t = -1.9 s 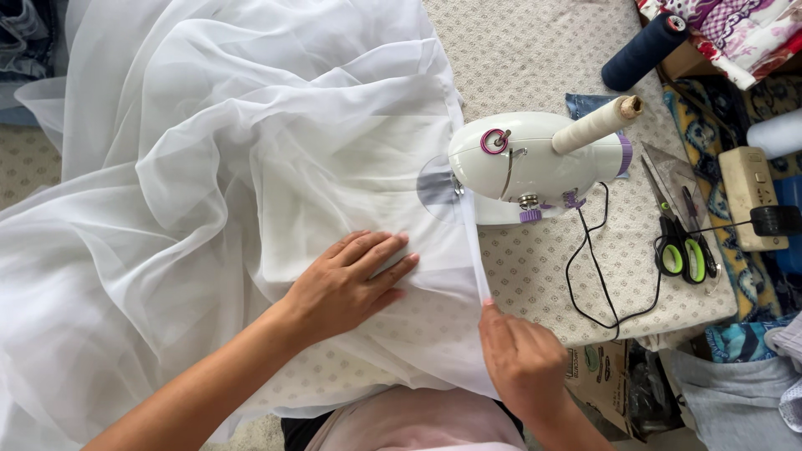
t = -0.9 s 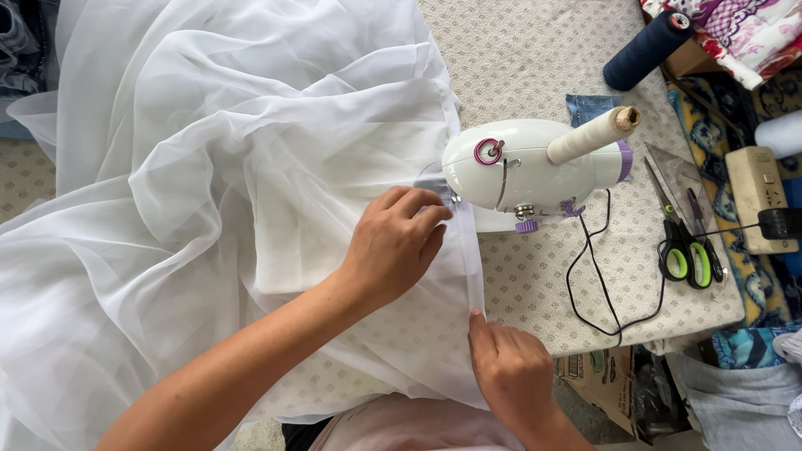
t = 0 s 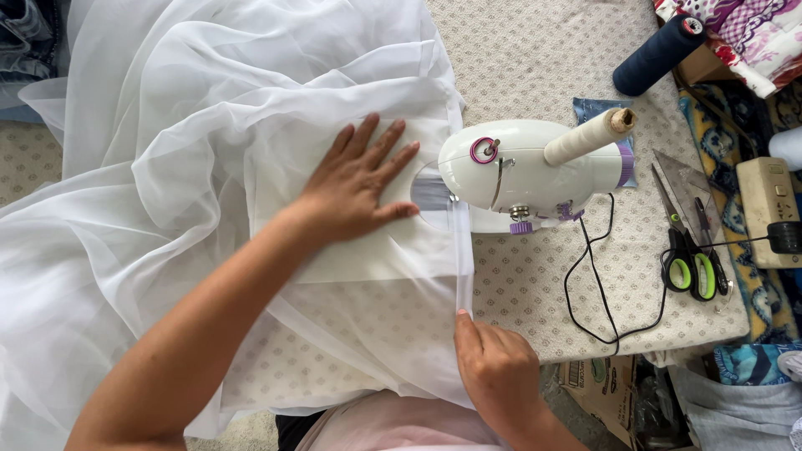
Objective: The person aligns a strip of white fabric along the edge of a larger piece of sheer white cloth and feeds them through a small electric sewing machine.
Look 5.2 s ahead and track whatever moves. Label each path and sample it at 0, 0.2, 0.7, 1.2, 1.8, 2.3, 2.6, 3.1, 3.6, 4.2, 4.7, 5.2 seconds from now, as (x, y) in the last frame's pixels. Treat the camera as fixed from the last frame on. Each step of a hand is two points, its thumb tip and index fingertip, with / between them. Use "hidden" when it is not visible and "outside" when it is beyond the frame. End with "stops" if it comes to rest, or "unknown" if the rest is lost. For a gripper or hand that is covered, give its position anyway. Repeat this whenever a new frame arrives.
left hand: (419, 208)/(415, 141) (415, 185)/(415, 129) (463, 248)/(451, 164) (461, 247)/(450, 158) (457, 242)/(445, 153) (454, 239)/(441, 152) (454, 235)/(441, 147) (453, 230)/(451, 148) (452, 234)/(450, 157) (451, 229)/(450, 153) (451, 222)/(447, 147) (450, 216)/(450, 137)
right hand: (462, 326)/(463, 316) (462, 326)/(463, 316) (460, 320)/(460, 316) (453, 309)/(460, 319) (447, 304)/(454, 312) (446, 300)/(452, 307) (444, 296)/(453, 303) (448, 291)/(454, 300) (449, 291)/(453, 303) (446, 286)/(450, 294) (448, 282)/(450, 278) (451, 283)/(452, 274)

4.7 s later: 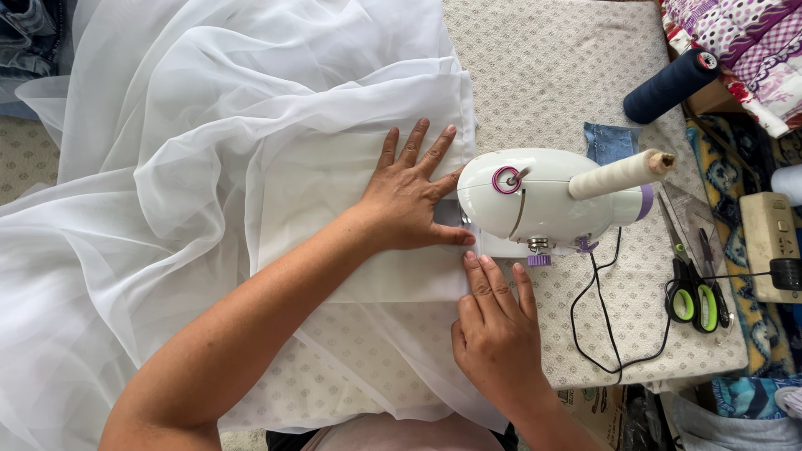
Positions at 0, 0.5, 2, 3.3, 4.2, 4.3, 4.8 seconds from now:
left hand: (472, 246)/(469, 167) (472, 241)/(474, 158) (471, 238)/(468, 176) (473, 241)/(474, 177) stops

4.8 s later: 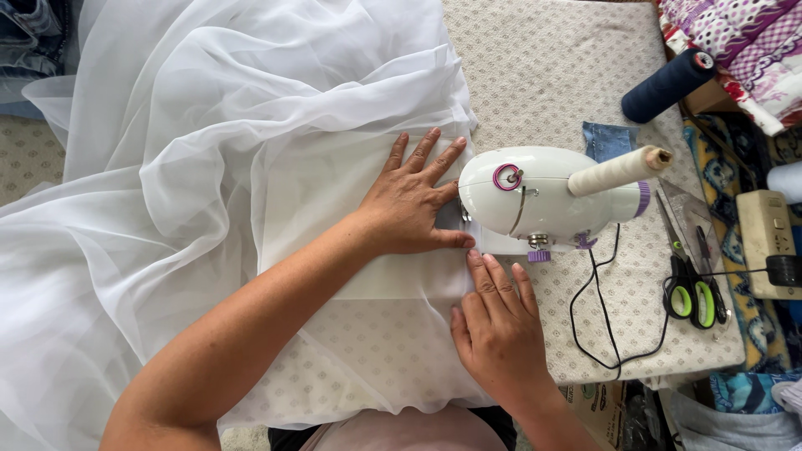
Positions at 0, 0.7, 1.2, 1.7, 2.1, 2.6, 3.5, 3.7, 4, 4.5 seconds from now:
sheer white cloth: (241, 218) (236, 219) (254, 236) (261, 233) (256, 222) (257, 238) (279, 230) (278, 229) (280, 232) (261, 244)
left hand: (474, 245)/(473, 175) (426, 199)/(435, 161) (549, 449)/(563, 425) (633, 373)/(617, 348) (568, 407)/(582, 397) (520, 378)/(537, 369) (575, 387)/(574, 397) (570, 383)/(572, 397) (568, 410)/(573, 416) (534, 332)/(517, 290)
right hand: (459, 309)/(472, 307) (510, 413)/(513, 385) (594, 434)/(611, 416) outside/(484, 443) outside/(554, 421) (569, 375)/(580, 362) (569, 364)/(562, 356) (562, 364)/(557, 353) (561, 361)/(559, 356) (577, 359)/(580, 354)

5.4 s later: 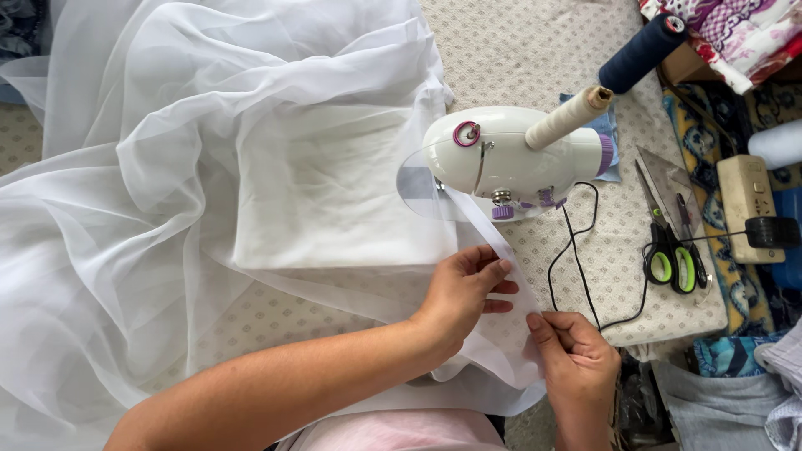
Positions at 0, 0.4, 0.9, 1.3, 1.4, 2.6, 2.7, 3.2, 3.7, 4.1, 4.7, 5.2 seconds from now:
sheer white cloth: (228, 210) (235, 207) (234, 210) (232, 214) (233, 214) (237, 209) (238, 208) (232, 203) (214, 205) (214, 186) (213, 174) (224, 167)
left hand: (505, 261)/(512, 261) (513, 279)/(514, 282) (492, 291)/(483, 279) (499, 271)/(494, 277) (496, 270)/(495, 281) (493, 286)/(500, 284) (492, 287)/(501, 286) (494, 295)/(502, 300) (237, 194)/(174, 149) (161, 186)/(149, 169) (251, 68)/(245, 38) (431, 96)/(431, 91)
right hand: (533, 319)/(535, 320) (528, 325)/(543, 318) (515, 340)/(527, 339) (508, 348)/(517, 347) (505, 350)/(513, 350) (536, 277)/(518, 261) (525, 271)/(507, 257) (492, 275)/(489, 252) (481, 286)/(478, 263) (458, 286)/(448, 271) (447, 286)/(442, 266) (442, 282)/(435, 263)

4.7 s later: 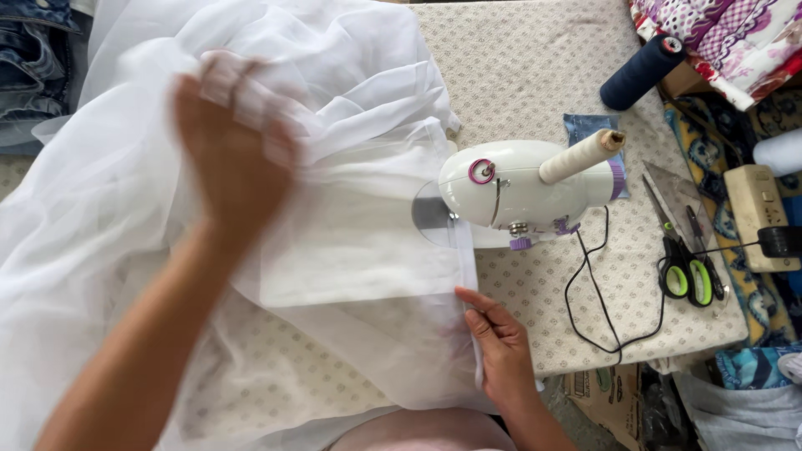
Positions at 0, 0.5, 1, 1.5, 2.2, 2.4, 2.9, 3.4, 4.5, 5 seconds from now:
left hand: (270, 123)/(263, 96) (439, 128)/(438, 122) (412, 169)/(413, 154) (440, 234)/(420, 179) (463, 263)/(451, 183) (462, 261)/(450, 180) (460, 257)/(447, 177) (458, 251)/(445, 173) stops
right hand: (468, 314)/(461, 294) (462, 311)/(454, 291) (460, 314)/(453, 291) (458, 318)/(455, 292) (455, 317)/(462, 281) (456, 316)/(463, 279) (454, 310)/(463, 273) (455, 303)/(462, 267) (452, 295)/(458, 258) (450, 298)/(458, 258)

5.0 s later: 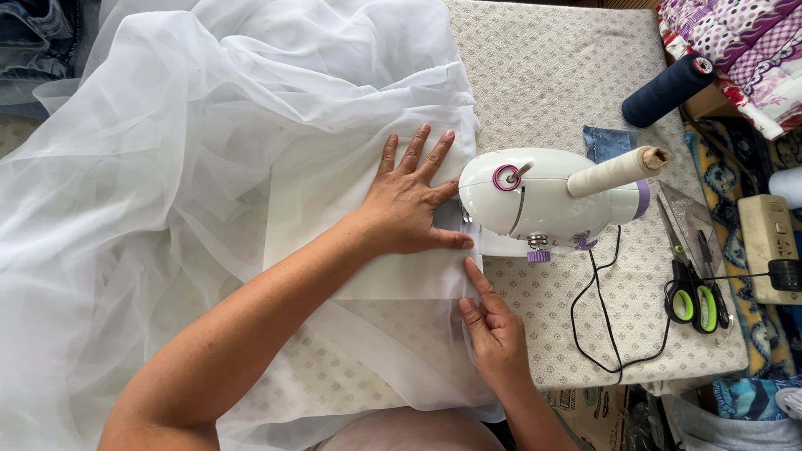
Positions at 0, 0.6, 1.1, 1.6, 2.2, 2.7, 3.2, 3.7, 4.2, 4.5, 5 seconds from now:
left hand: (471, 251)/(468, 177) (471, 243)/(472, 168) (471, 253)/(471, 184) (473, 250)/(472, 178) (474, 237)/(475, 193) unknown
right hand: (459, 304)/(471, 263) (462, 303)/(471, 264) (462, 300)/(471, 261) (463, 300)/(471, 262) (463, 298)/(470, 262) (464, 299)/(470, 262) (463, 298)/(469, 262) (464, 300)/(472, 263) (464, 303)/(468, 267) (499, 332)/(498, 311) (665, 186)/(633, 179)

